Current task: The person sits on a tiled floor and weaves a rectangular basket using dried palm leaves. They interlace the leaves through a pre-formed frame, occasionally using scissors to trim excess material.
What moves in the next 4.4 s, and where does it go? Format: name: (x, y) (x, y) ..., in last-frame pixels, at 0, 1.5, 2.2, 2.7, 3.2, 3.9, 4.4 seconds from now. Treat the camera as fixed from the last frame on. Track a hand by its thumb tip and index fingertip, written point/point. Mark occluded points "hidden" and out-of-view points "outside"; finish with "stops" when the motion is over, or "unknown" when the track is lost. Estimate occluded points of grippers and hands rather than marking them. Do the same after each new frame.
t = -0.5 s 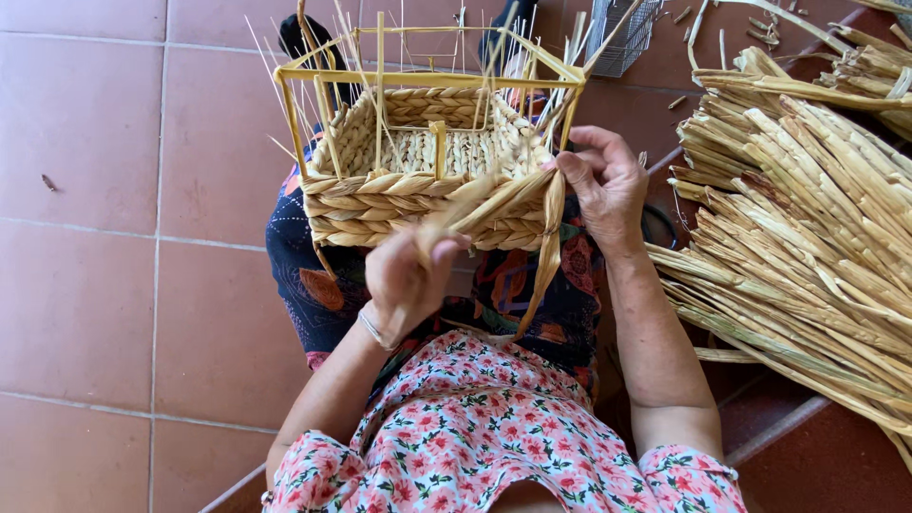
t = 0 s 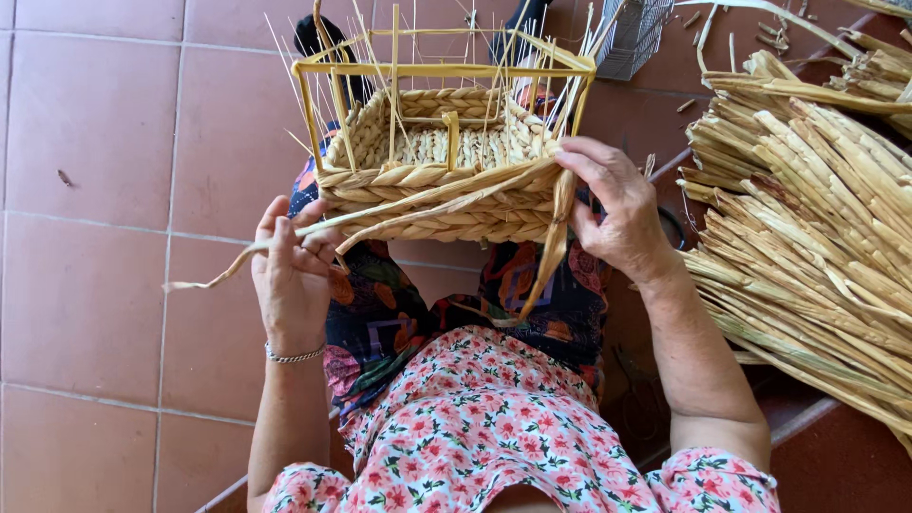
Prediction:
rectangular woven basket: (445, 160) (443, 160) (440, 153) (436, 151) (444, 146) (448, 152) (419, 124)
dried palm leaf weaving strands: (399, 208) (477, 199) (459, 201) (448, 180) (430, 157) (464, 165) (473, 149)
left hand: (289, 227)/(287, 207) (486, 207)/(479, 169) (429, 185)/(411, 176) (464, 217)/(471, 183) (498, 158)/(506, 127) (455, 163)/(464, 121) (433, 155)/(424, 131)
right hand: (582, 188)/(569, 161) (539, 151)/(538, 144) (533, 135)/(555, 118) (531, 180)/(530, 153) (538, 162)/(534, 146) (512, 174)/(513, 155) (517, 99)/(527, 108)

